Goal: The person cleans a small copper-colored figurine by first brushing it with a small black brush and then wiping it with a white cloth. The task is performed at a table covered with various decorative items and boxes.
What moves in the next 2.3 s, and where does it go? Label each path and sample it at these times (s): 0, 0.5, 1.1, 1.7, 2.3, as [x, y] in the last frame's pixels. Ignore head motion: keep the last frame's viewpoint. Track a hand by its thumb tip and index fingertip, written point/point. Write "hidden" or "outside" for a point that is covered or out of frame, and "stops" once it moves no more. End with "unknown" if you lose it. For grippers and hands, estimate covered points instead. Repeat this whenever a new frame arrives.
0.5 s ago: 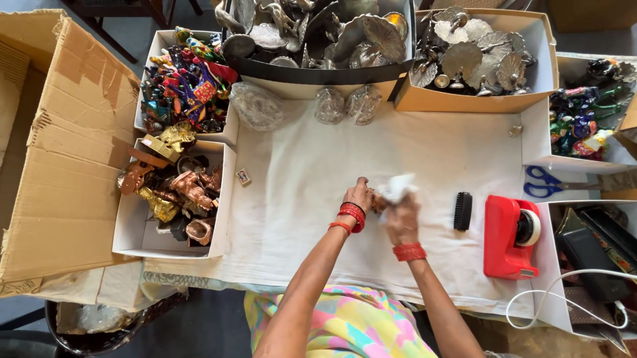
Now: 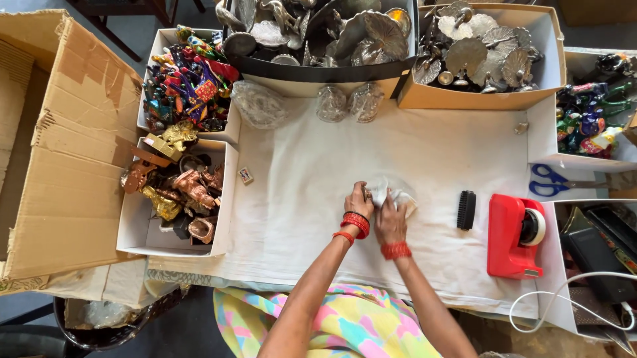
white cloth: [392, 196] [395, 196] [393, 200] [415, 220] [389, 200]
left hand: [369, 196]/[363, 181] [372, 193]/[358, 178] [374, 192]/[357, 185] [370, 201]/[358, 184] [365, 196]/[349, 188]
right hand: [377, 207]/[379, 195] [384, 203]/[390, 191] [384, 208]/[397, 189] [426, 220]/[435, 211] [375, 195]/[379, 180]

